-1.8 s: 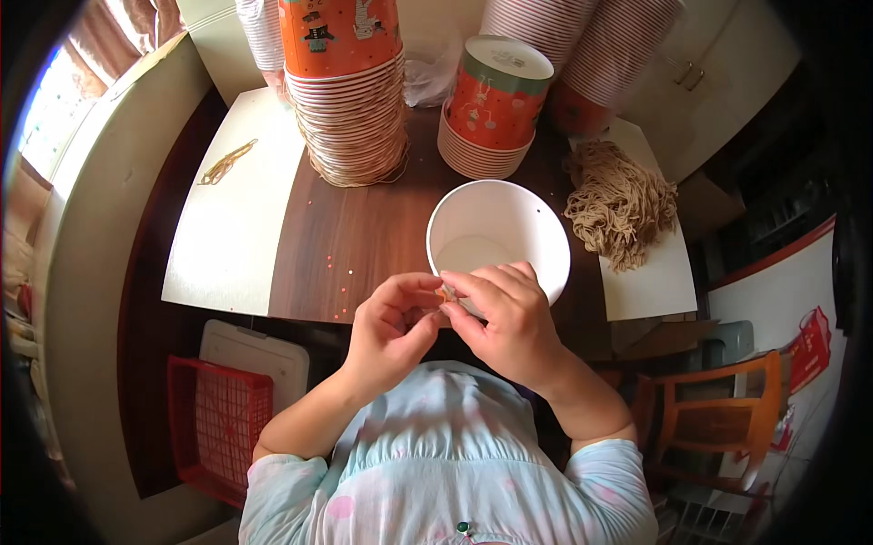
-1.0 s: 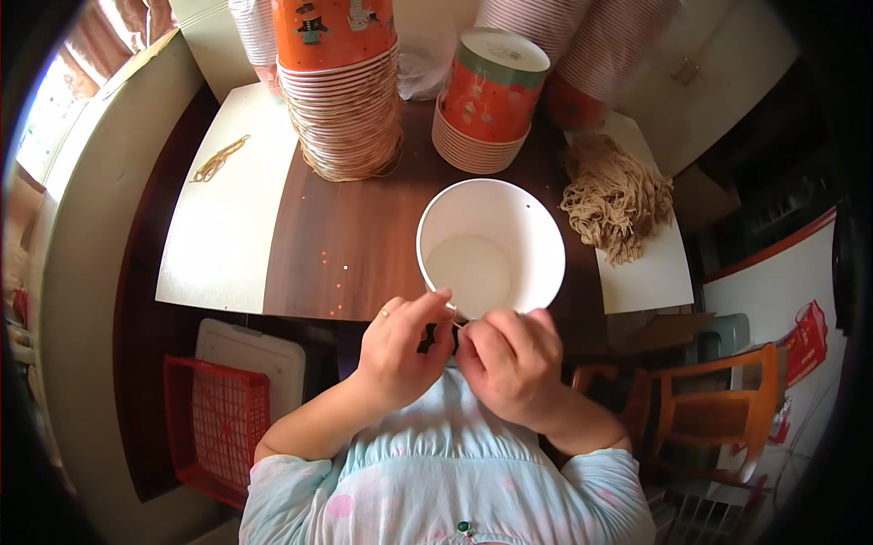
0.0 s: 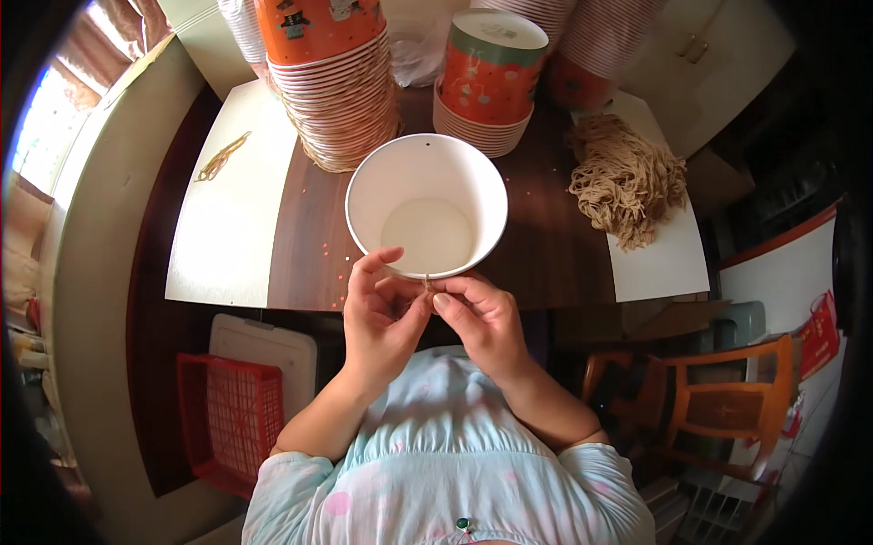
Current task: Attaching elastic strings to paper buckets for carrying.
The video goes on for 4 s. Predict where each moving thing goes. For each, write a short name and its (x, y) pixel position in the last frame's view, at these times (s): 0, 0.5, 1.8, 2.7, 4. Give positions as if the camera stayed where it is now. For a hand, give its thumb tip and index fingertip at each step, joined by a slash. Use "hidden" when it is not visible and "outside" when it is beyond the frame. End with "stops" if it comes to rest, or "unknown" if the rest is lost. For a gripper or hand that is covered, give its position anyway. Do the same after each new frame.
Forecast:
orange paper bucket: (427, 207) (398, 211) (369, 215) (428, 187) (413, 184)
tan elastic string: (427, 286) (419, 288) (379, 297) (412, 267) (397, 254)
left hand: (429, 295)/(400, 252) (421, 296)/(392, 267) (365, 300)/(360, 272) (404, 278)/(420, 267) (387, 261)/(386, 256)
right hand: (438, 298)/(429, 286) (437, 284)/(421, 277) (410, 288)/(399, 281) (429, 289)/(426, 283) (424, 260)/(406, 252)

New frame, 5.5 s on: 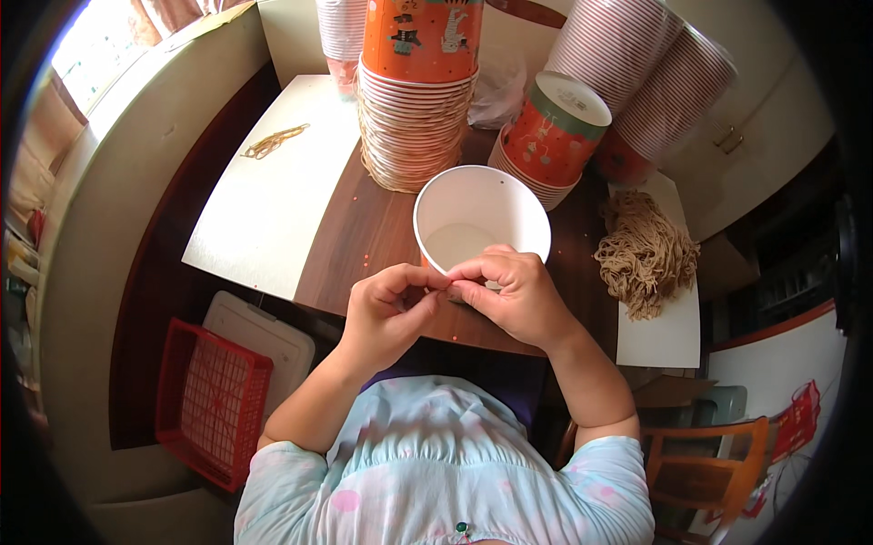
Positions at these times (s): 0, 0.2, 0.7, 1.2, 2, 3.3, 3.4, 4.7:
orange paper bucket: (480, 222) (480, 223) (482, 221) (483, 220) (487, 228) (453, 220) (456, 220) (449, 214)
left hand: (437, 294)/(440, 282) (437, 289)/(441, 279) (427, 285)/(424, 281) (440, 295)/(445, 283) (423, 301)/(430, 299) (433, 297)/(440, 296) (440, 304)/(448, 288) (441, 309)/(438, 297)
right hand: (459, 288)/(452, 279) (455, 293)/(450, 281) (459, 289)/(457, 289) (457, 287)/(459, 285) (478, 299)/(479, 294) (469, 305)/(471, 295) (469, 306)/(471, 298) (451, 305)/(451, 296)

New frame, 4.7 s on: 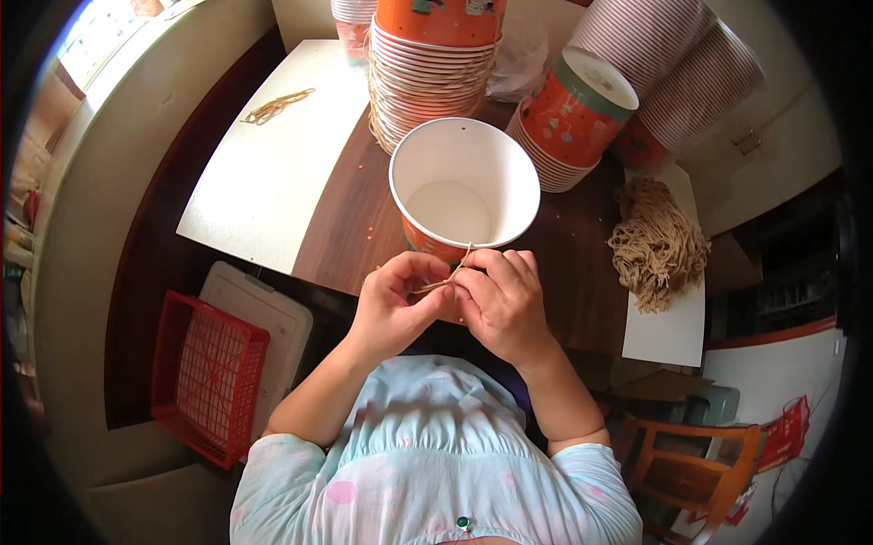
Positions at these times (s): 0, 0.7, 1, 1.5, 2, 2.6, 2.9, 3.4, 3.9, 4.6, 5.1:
orange paper bucket: (462, 188) (461, 187) (463, 187) (462, 186) (465, 191) (515, 236) (548, 241) (548, 241) (548, 241) (525, 244) (529, 245)
tan elastic string: (452, 275) (445, 269) (443, 271) (447, 285) (483, 337) (507, 248) (514, 244) (526, 238) (507, 220) (477, 207) (474, 206)
left hand: (450, 291)/(447, 277) (426, 285)/(425, 280) (430, 289)/(433, 289) (417, 316)/(410, 317) (473, 445)/(477, 448) (411, 226)/(405, 234) (562, 220)/(548, 228) (492, 228)/(475, 250) (513, 214)/(498, 235) (449, 209)/(455, 202) (455, 211)/(464, 202)
right hand: (461, 287)/(461, 277) (473, 275)/(475, 270) (472, 281)/(472, 270) (458, 288)/(457, 280) (480, 250)/(480, 245) (588, 283)/(588, 274) (566, 239)/(527, 179) (554, 236)/(560, 213) (510, 229)/(504, 227) (489, 208)/(490, 214) (486, 206)/(487, 211)

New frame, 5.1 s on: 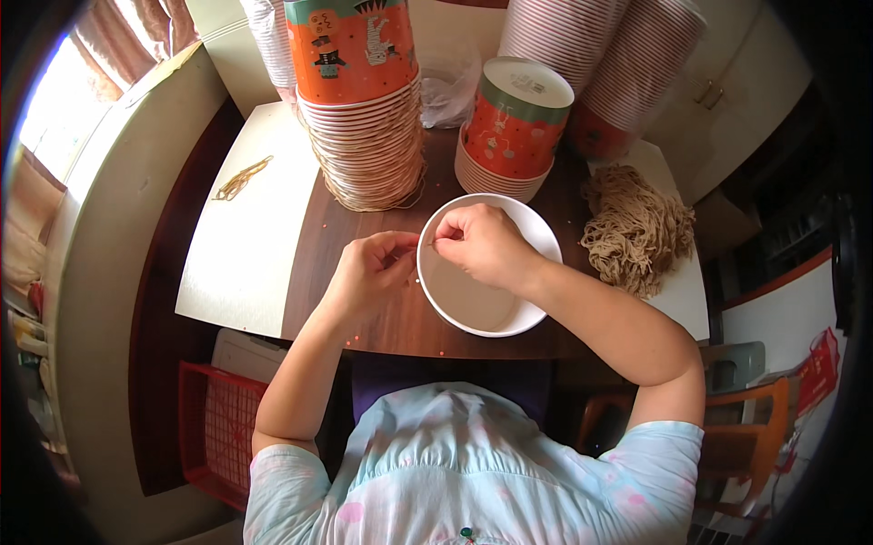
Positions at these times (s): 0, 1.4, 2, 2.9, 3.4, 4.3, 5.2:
orange paper bucket: (487, 272) (505, 282) (507, 280) (441, 258) (423, 254) stops
tan elastic string: (428, 245) (547, 235) (501, 278) (437, 292) (418, 270) (417, 265) (406, 295)
left hand: (411, 254)/(419, 243) (457, 329)/(467, 323) (438, 334)/(441, 334) (432, 333)/(429, 331) (421, 331)/(419, 331) (422, 336)/(427, 324) (407, 332)/(409, 324)
right hand: (439, 243)/(443, 247) (462, 333)/(471, 313) (471, 343)/(467, 331) (471, 339)/(466, 327) (445, 329)/(429, 324) (448, 325)/(435, 321) (451, 320)/(436, 317)

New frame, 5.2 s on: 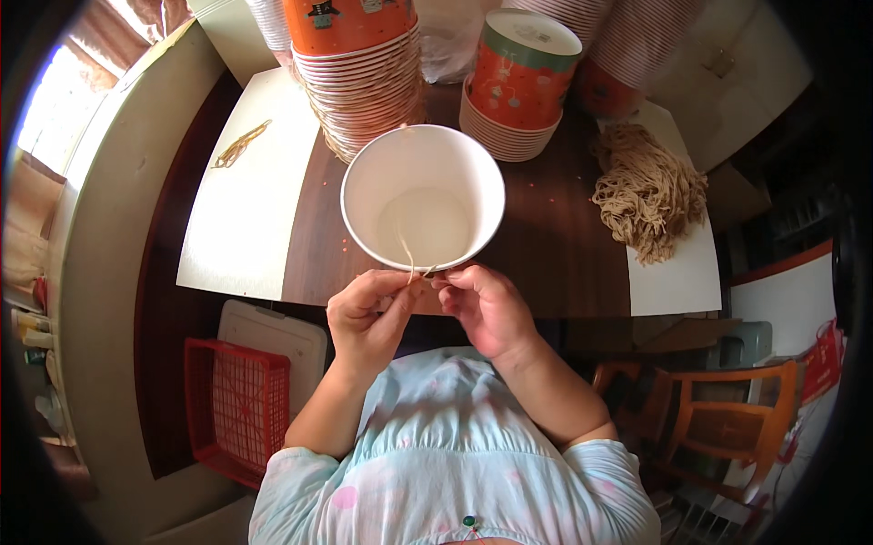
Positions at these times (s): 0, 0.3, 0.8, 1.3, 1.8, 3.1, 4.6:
orange paper bucket: (423, 199) (425, 192) (425, 187) (425, 188) (426, 190) (474, 222) outside
tan elastic string: (408, 248) (411, 218) (417, 214) (414, 213) (412, 206) (415, 239) hidden
left hand: (408, 287)/(411, 278) (409, 281)/(414, 272) (417, 275)/(422, 261) (422, 273)/(422, 270) (416, 269)/(422, 268) (375, 278)/(391, 285) (349, 91)/(303, 50)
right hand: (455, 274)/(439, 271) (466, 278)/(473, 264) (444, 279)/(442, 270) (454, 281)/(450, 274) (454, 272)/(455, 264) (504, 174)/(504, 150) (513, 58)/(525, 38)

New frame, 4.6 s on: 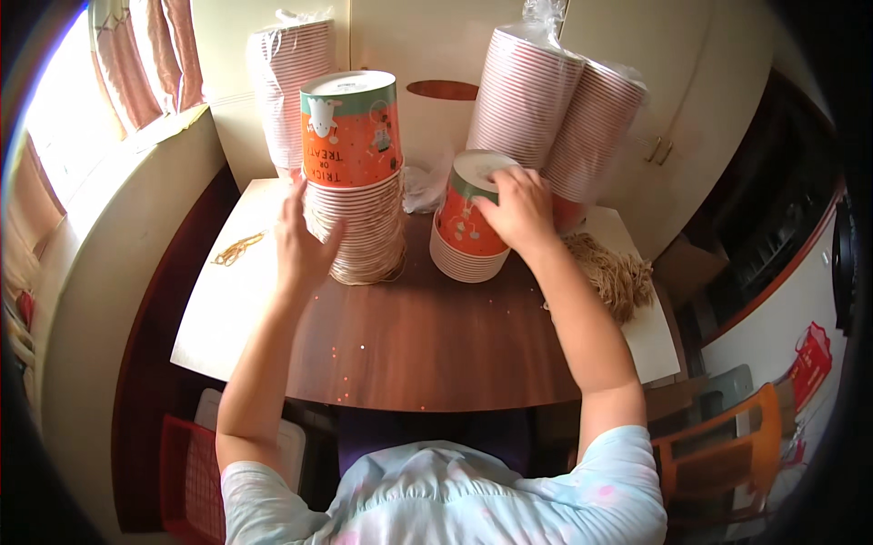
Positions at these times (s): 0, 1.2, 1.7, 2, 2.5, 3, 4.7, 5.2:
orange paper bucket: (477, 204) (468, 317) (453, 340) (461, 343) (461, 343) (461, 343) (477, 343) (479, 344)
tan elastic string: hidden hidden hidden (589, 195) (512, 272) (478, 307) hidden (434, 319)
left hand: (345, 223)/(311, 181) (456, 382)/(455, 353) (434, 402)/(436, 391) (441, 324)/(444, 294) (465, 317)/(472, 319) (465, 308)/(456, 307) (414, 316)/(422, 312) (415, 317)/(425, 313)
right hand: (474, 197)/(484, 178) (527, 334)/(510, 327) (567, 274)/(566, 274) (589, 190)/(588, 192) (529, 275)/(524, 269) (478, 310)/(473, 297) unknown

